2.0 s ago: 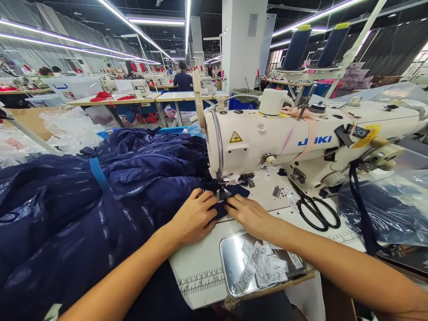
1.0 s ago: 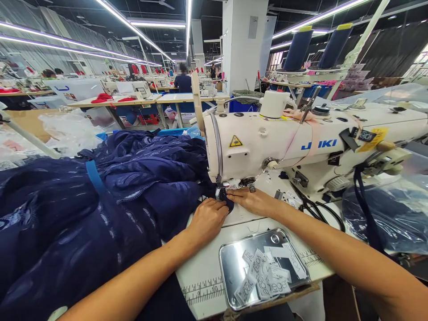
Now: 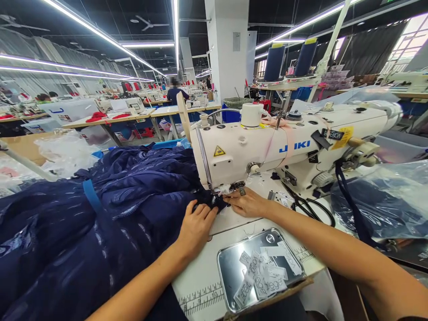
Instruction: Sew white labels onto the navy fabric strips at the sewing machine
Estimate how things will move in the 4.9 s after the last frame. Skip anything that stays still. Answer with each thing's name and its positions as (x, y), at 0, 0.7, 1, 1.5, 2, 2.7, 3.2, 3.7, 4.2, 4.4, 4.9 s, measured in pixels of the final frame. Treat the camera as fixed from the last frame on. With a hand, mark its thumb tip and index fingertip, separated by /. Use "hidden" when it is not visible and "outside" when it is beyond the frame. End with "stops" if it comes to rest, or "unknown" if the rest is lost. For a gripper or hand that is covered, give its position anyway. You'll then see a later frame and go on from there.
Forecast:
navy fabric bundle tied with blue band: (99, 216) (99, 216) (99, 216) (99, 216) (99, 216) (99, 216) (99, 216) (99, 216) (99, 216) (99, 216) (77, 252)
navy fabric strip: (214, 201) (213, 200) (212, 201) (212, 201) (210, 198) (199, 196) (199, 194) (200, 192) (199, 191) (197, 193) (205, 201)
small navy fabric scrap: hidden hidden hidden hidden hidden (223, 203) (229, 210) (225, 206) (223, 202) (224, 203) (228, 203)
left hand: (208, 215)/(217, 209) (217, 209)/(220, 210) (215, 213)/(221, 213) (211, 217)/(220, 213) (209, 213)/(218, 209) (207, 208)/(208, 202) (207, 203)/(212, 197) (207, 200)/(213, 194) (207, 200)/(211, 194) (207, 217)/(213, 212) outside
right hand: (231, 205)/(222, 202) (229, 209)/(221, 210) (228, 212)/(222, 212) (228, 212)/(222, 211) (224, 217)/(220, 208) (223, 213)/(224, 200) (226, 215)/(229, 209) (222, 220)/(225, 208) (229, 207)/(228, 201) (232, 205)/(230, 199) (235, 211)/(231, 206)

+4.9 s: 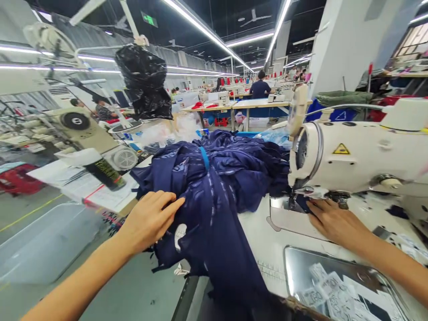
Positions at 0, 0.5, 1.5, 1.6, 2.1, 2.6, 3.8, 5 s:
navy fabric bundle tied with blue band: (211, 178) (208, 182) (193, 189) (194, 182) (200, 166) (209, 162) (215, 165) (215, 165)
navy fabric strip: hidden hidden hidden hidden hidden (243, 214) (273, 242) (299, 224)
white label: hidden hidden hidden hidden hidden hidden (374, 267) (313, 215)
small navy fabric scrap: (302, 202) (309, 205) (309, 205) (309, 205) (309, 205) (303, 195) (317, 195) (317, 195)
left hand: (176, 210)/(186, 204) (203, 230)/(225, 224) (240, 263)/(246, 261) (243, 227)/(246, 217) (234, 230)/(248, 225) (239, 191)/(238, 193) (262, 243)/(283, 248) (326, 216)/(312, 225)
right hand: (312, 213)/(307, 207) (234, 252)/(232, 231) (230, 183)/(239, 172) (234, 168)/(239, 162) (246, 172)/(247, 166) (309, 208)/(304, 203) (367, 269)/(378, 278) (314, 210)/(318, 214)

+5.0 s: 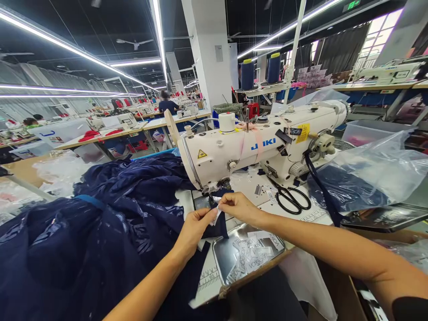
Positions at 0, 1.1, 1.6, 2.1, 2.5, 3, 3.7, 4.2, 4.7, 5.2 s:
navy fabric strip: (213, 226) (214, 227) (211, 202) (206, 209) (210, 213) (212, 214) (213, 212) (214, 212) (216, 212) (212, 216)
white label: (216, 214) (214, 220) (211, 195) hidden hidden hidden hidden hidden hidden hidden
navy fabric piece: hidden hidden hidden (239, 171) (237, 189) (227, 202) (220, 210) hidden hidden hidden
left hand: (220, 210)/(217, 222) (221, 218)/(220, 221) (210, 206)/(214, 205) (203, 210)/(209, 213) (208, 215)/(210, 220) (210, 215)/(210, 221) (212, 215)/(214, 212) (214, 214)/(214, 218) (214, 215)/(214, 220) (207, 228)/(211, 226)
right hand: (217, 208)/(220, 210) (217, 214)/(221, 216) (238, 165)/(233, 164) (242, 173)/(239, 174) (235, 185)/(235, 189) (226, 214)/(228, 208) (220, 206)/(222, 211) (219, 208)/(222, 214) (223, 215)/(217, 213) (227, 217)/(220, 215)

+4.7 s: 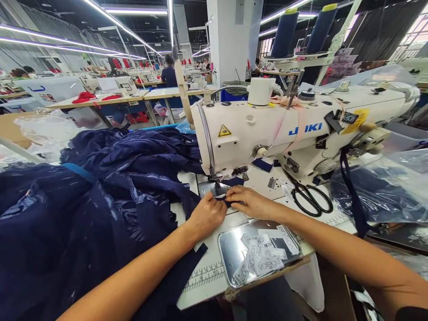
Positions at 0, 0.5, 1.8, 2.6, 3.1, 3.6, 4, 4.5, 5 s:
navy fabric strip: (221, 201) (217, 205) (219, 190) (212, 191) (212, 186) (212, 187) (213, 187) (213, 186) (203, 182)
small navy fabric scrap: (233, 182) (233, 182) hidden hidden hidden hidden hidden hidden (223, 187)
left hand: (221, 205)/(220, 210) (213, 219)/(216, 217) (221, 199)/(224, 199) (197, 195)/(209, 189) (215, 195)/(217, 196) (212, 200)/(220, 198) (209, 201)/(220, 198) (206, 197)/(217, 193) (209, 192)/(213, 190)
right hand: (231, 205)/(223, 203) (234, 208)/(226, 205) (233, 189)/(221, 188) (228, 199)/(223, 194) (228, 196)/(219, 196) (228, 197)/(220, 197) (228, 197)/(221, 197) (224, 203)/(219, 191) (224, 196)/(220, 183)

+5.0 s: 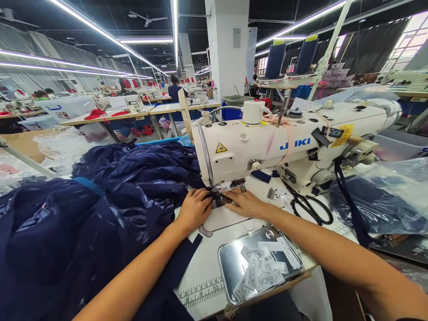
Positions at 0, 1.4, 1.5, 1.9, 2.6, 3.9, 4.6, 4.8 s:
navy fabric strip: (204, 193) (199, 189) (200, 189) (197, 189) (194, 193) stops
navy fabric strip: (187, 250) (187, 250) (187, 250) (187, 250) (195, 265) (216, 245) (210, 248) (212, 249)
white label: hidden hidden hidden hidden hidden (224, 236) (217, 224) (218, 224)
left hand: (210, 203)/(214, 201) (205, 197)/(212, 192) (205, 196)/(212, 192) (204, 197)/(211, 192) (172, 238)/(183, 236) (228, 223)/(221, 234) (225, 221)/(224, 227) (227, 224)/(225, 230)
right hand: (225, 207)/(221, 194) (224, 215)/(226, 207) (223, 216)/(225, 206) (230, 204)/(228, 200) (237, 203)/(233, 197) (230, 222)/(231, 225) (240, 224)/(239, 227) (225, 218)/(222, 219)

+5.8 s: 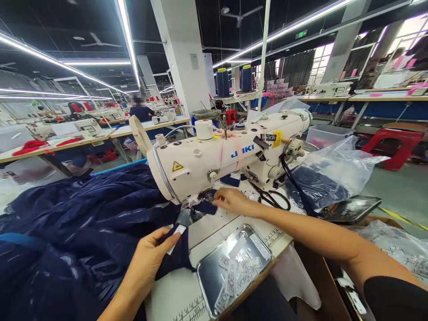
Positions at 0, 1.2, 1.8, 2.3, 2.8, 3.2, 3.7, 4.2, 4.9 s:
navy fabric strip: (175, 251) (196, 232) (195, 229) (197, 230) (195, 233) (198, 221) (199, 218) (198, 215) (190, 222)
white label: (177, 237) hidden hidden hidden hidden hidden hidden hidden (196, 211)
left hand: (182, 232)/(181, 235) (190, 235)/(194, 236) (190, 236)/(194, 233) (191, 235)/(195, 235) (188, 251)/(190, 254) (194, 236)/(201, 234) (193, 233)/(200, 233) (196, 227)/(201, 227) (175, 231)/(184, 222)
right hand: (212, 204)/(213, 203) (217, 222)/(223, 222) (200, 222)/(203, 228) (200, 224)/(201, 229) (208, 233)/(200, 234) (208, 220)/(199, 221) (208, 217)/(198, 218) (206, 215)/(197, 216) (204, 226)/(200, 221)

